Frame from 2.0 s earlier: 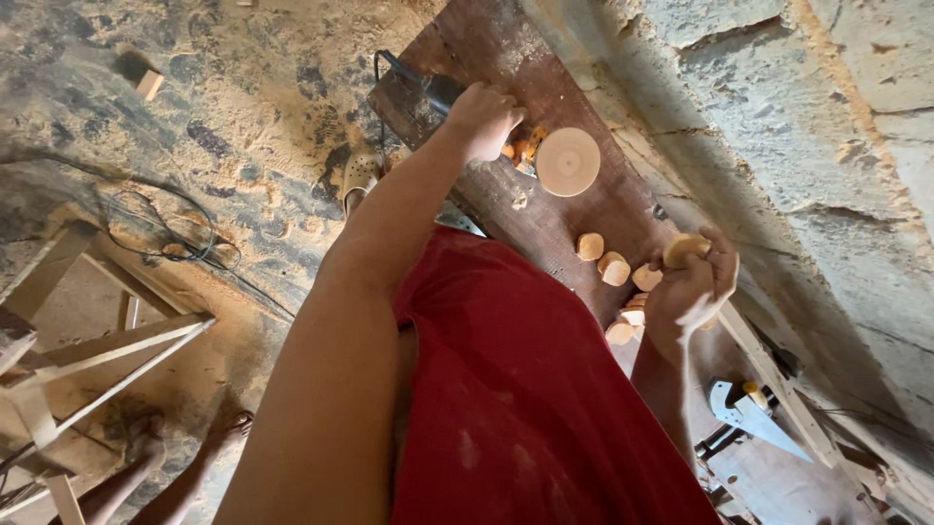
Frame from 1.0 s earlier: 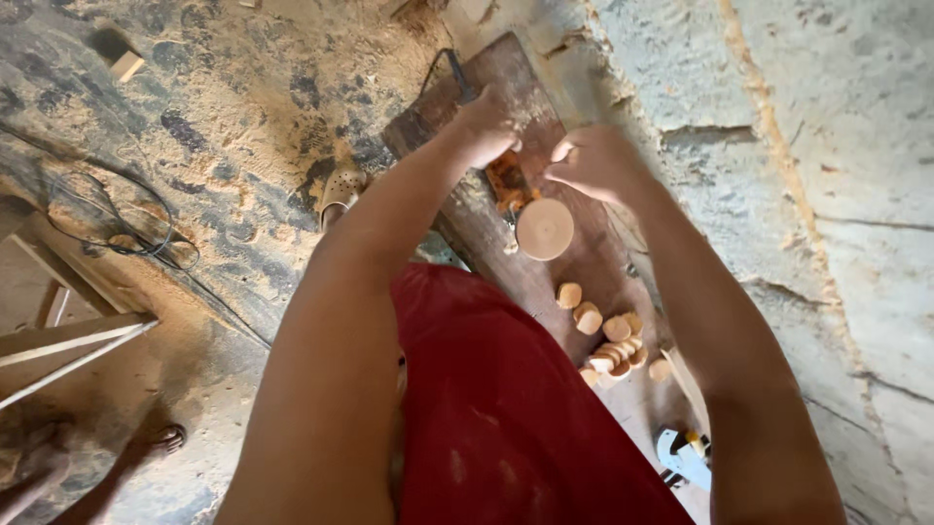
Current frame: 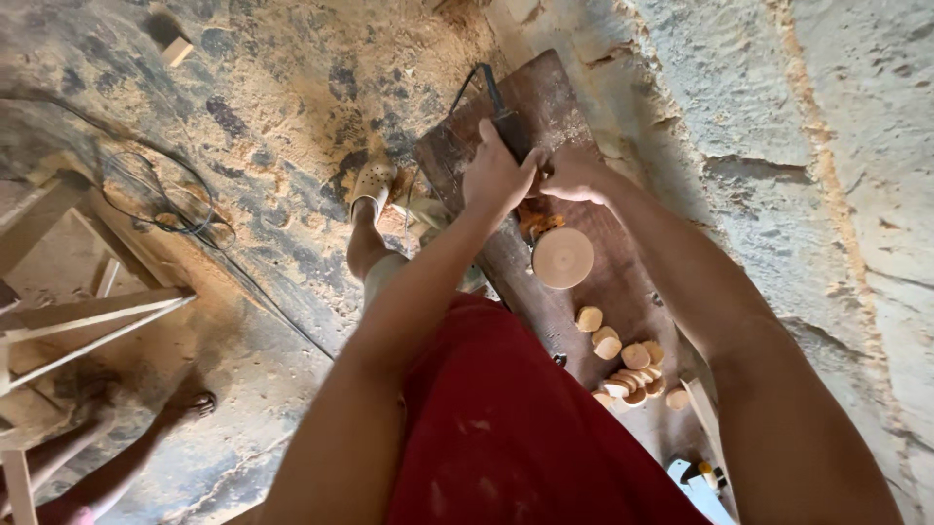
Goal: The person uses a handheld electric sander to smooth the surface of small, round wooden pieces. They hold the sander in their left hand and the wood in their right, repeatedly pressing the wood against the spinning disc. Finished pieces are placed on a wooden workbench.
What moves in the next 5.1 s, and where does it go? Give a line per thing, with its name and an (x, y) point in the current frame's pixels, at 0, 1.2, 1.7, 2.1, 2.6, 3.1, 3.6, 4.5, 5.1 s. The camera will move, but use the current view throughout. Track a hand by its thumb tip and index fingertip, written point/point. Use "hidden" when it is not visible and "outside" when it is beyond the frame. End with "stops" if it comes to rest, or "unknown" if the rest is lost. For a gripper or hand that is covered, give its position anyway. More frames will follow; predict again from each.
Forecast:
orange and black electric disc sander: (534, 204) (557, 187) (580, 179) (574, 181) (571, 186) (573, 186) (573, 191) stops
small round wooden disc: hidden (621, 268) (607, 258) (597, 258) (593, 257) (587, 267) (581, 265) (609, 285) (584, 270)
left hand: (536, 155)/(484, 124) (564, 128)/(512, 109) (592, 119)/(551, 92) (586, 120)/(554, 102) (582, 125)/(556, 109) (587, 127)/(559, 105) (589, 130)/(556, 106) (587, 133)/(557, 117) (581, 135)/(559, 124)
right hand: (535, 192)/(549, 184) (618, 275)/(629, 263) (601, 266)/(614, 260) (592, 266)/(602, 262) (592, 264)/(602, 256) (590, 276)/(595, 267) (582, 274)/(587, 263) (613, 285)/(608, 277) (583, 282)/(590, 270)

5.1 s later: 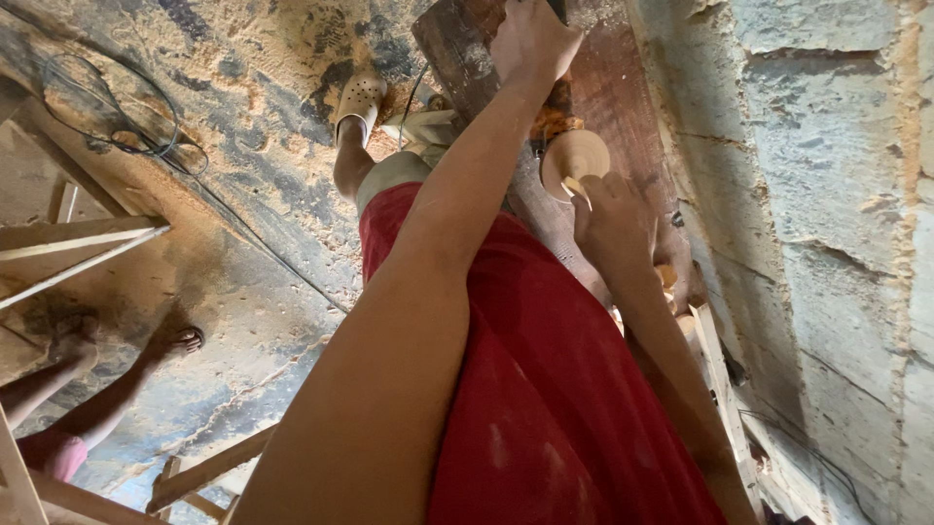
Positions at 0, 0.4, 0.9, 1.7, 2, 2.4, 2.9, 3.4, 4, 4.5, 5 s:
orange and black electric disc sander: (556, 105) (559, 112) (564, 114) (564, 115) (569, 114) (575, 114) stops
small round wooden disc: (576, 188) (569, 188) (566, 186) (590, 195) (588, 190) (586, 187) (583, 182) (596, 189) (583, 179) (574, 178) (600, 196)
left hand: (568, 30)/(541, 20) (575, 36)/(540, 15) (580, 37)/(541, 11) (578, 39)/(535, 2) (581, 38)/(552, 19) (584, 39)/(555, 17) (585, 38)/(552, 14) (584, 33)/(554, 12) (584, 33)/(550, 5) (587, 35)/(553, 3) (590, 33)/(560, 11)
right hand: (576, 202)/(583, 188) (573, 198)/(577, 184) (569, 196)/(573, 183) (584, 200)/(597, 191) (586, 198)/(596, 186) (582, 194)/(592, 184) (575, 187)/(591, 179) (591, 196)/(601, 177) (584, 188)/(589, 171) (574, 181)/(581, 169) (601, 196)/(608, 184)

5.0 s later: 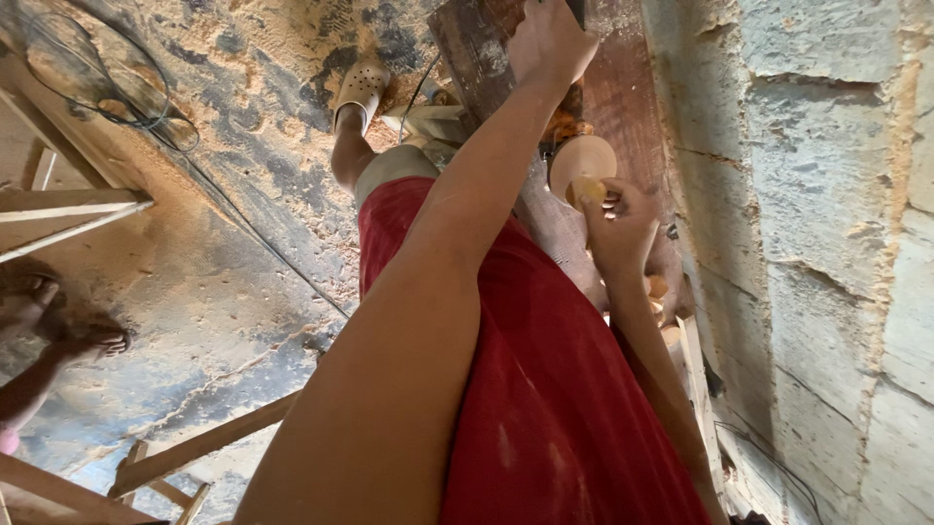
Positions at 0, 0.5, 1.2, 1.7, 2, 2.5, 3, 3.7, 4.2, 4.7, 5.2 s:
orange and black electric disc sander: (568, 109) (566, 116) (575, 119) (575, 117) (572, 120) (576, 120) (577, 116) (579, 123) stops
small round wooden disc: (588, 193) (578, 184) (587, 186) (586, 196) (577, 190) (570, 186) (586, 201) (583, 188) (582, 188) (589, 196) (582, 186)
left hand: (581, 33)/(551, 10) (582, 40)/(548, 8) (589, 44)/(560, 11) (594, 43)/(565, 18) (588, 46)/(559, 5) (594, 46)/(562, 4) (594, 42)/(564, 5) (599, 48)/(569, 7) (601, 43)/outside stops
right hand: (589, 193)/(596, 181) (578, 190)/(580, 176) (584, 189)/(592, 182) (582, 200)/(589, 189) (575, 192)/(584, 183) (566, 191)/(578, 184) (581, 200)/(593, 187) (586, 193)/(593, 175) (582, 189)/(596, 176) (589, 199)/(587, 183) (585, 193)/(580, 177)

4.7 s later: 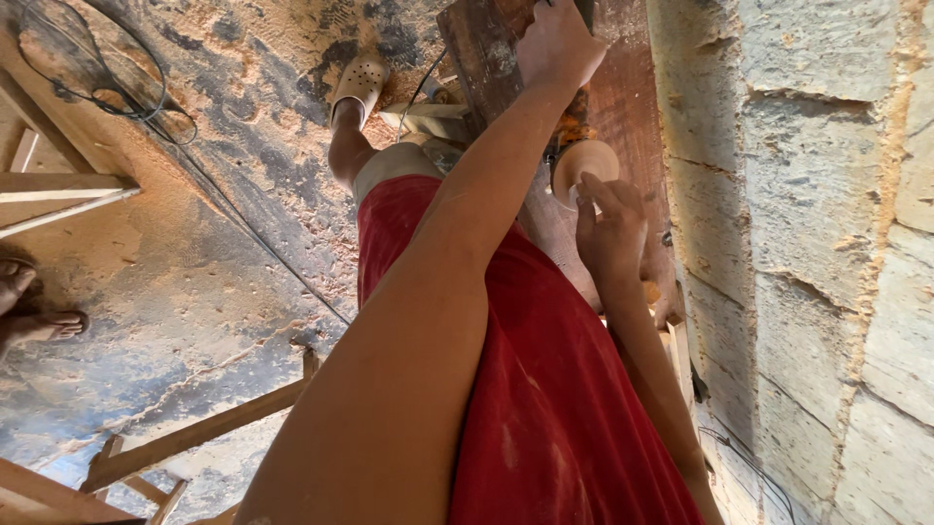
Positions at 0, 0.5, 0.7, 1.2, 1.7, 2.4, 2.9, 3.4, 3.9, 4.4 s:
small round wooden disc: (585, 190) (578, 179) (578, 179) (589, 192) (585, 184) (562, 177) (581, 200) (571, 187) (566, 181) (586, 200)
right hand: (584, 193)/(582, 176) (581, 186)/(575, 170) (581, 182)/(579, 167) (586, 185)/(595, 175) (584, 186)/(579, 175) (568, 176)/(570, 167) (580, 198)/(587, 183) (569, 187)/(573, 176) (565, 180)/(570, 171) (590, 198)/(596, 179)

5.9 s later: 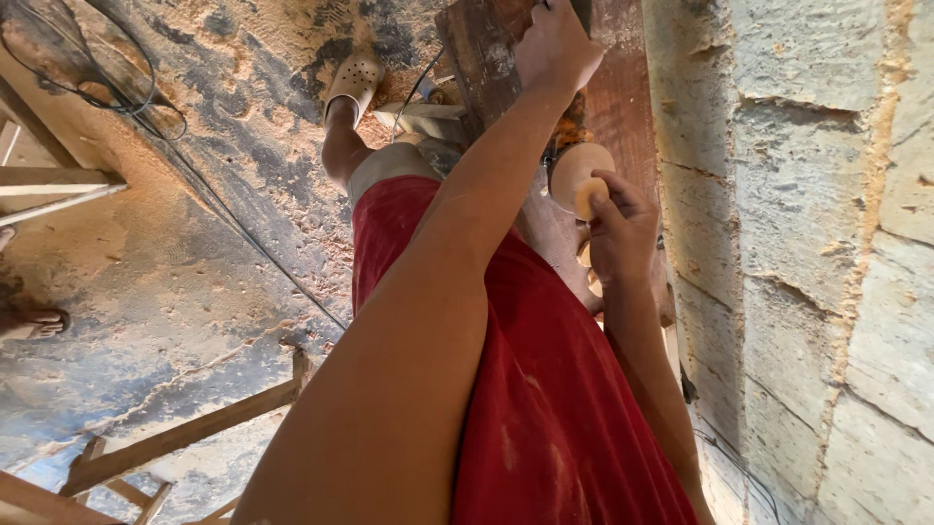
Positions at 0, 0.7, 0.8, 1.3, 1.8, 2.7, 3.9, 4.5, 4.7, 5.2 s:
orange and black electric disc sander: (571, 118) (543, 112) (544, 111) (541, 112) (546, 106) (536, 100) (529, 92) (536, 84) (540, 86) (546, 93)
small round wooden disc: (590, 198) (563, 184) (559, 184) (549, 169) (655, 195) (662, 201) (646, 199) (605, 173) (604, 166) (601, 165)
left hand: (589, 41)/(551, 0) (556, 34)/outside (557, 34)/outside (552, 35)/outside (553, 20)/outside (536, 24)/(528, 18) (495, 82)/(524, 53) (510, 61)/(543, 39) (520, 60)/(545, 43) (527, 66)/(548, 50)
right hand: (592, 193)/(591, 173) (570, 190)/(560, 175) (568, 191)/(555, 175) (556, 175)/(548, 162) (658, 193)/(671, 174) (669, 199)/(679, 180) (659, 201)/(658, 175) (610, 172)/(619, 153) (606, 167)/(613, 151) (604, 169)/(609, 152)

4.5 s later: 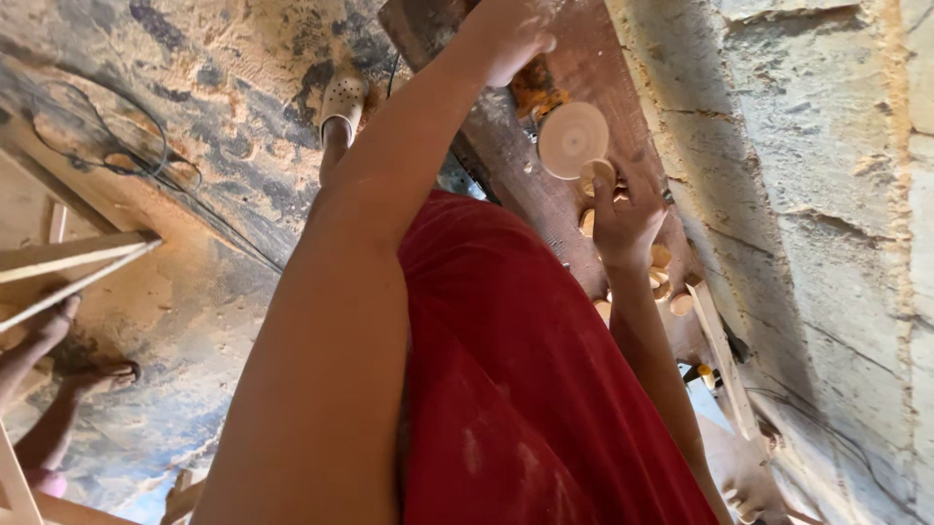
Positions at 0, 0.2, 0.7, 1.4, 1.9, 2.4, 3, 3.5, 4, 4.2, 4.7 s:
orange and black electric disc sander: (536, 89) (539, 90) (544, 97) (542, 102) (544, 102) (552, 101) (551, 104) (547, 100) (517, 106) (519, 106) (528, 108)
small round wooden disc: (597, 176) (595, 170) (593, 169) (592, 167) (603, 165) (595, 166) (591, 156) (583, 152) (565, 162) (562, 158) (555, 152)
left hand: (508, 67)/(541, 44) (518, 65)/(543, 48) (524, 71)/(545, 54) (520, 78)/(546, 60) (519, 72)/(548, 54) (527, 76)/(554, 56) (520, 77)/(547, 61) (521, 73)/(546, 61) (492, 88)/(516, 67) (493, 91)/(515, 71) (501, 96)/(527, 76)
right hand: (602, 175)/(610, 156) (597, 170)/(604, 154) (595, 172)/(599, 155) (597, 168)/(597, 152) (599, 167)/(611, 153) (595, 169)/(597, 156) (593, 158)/(597, 144) (584, 147)/(588, 139) (567, 168)/(568, 153) (565, 165)/(563, 149) (560, 161)/(561, 147)

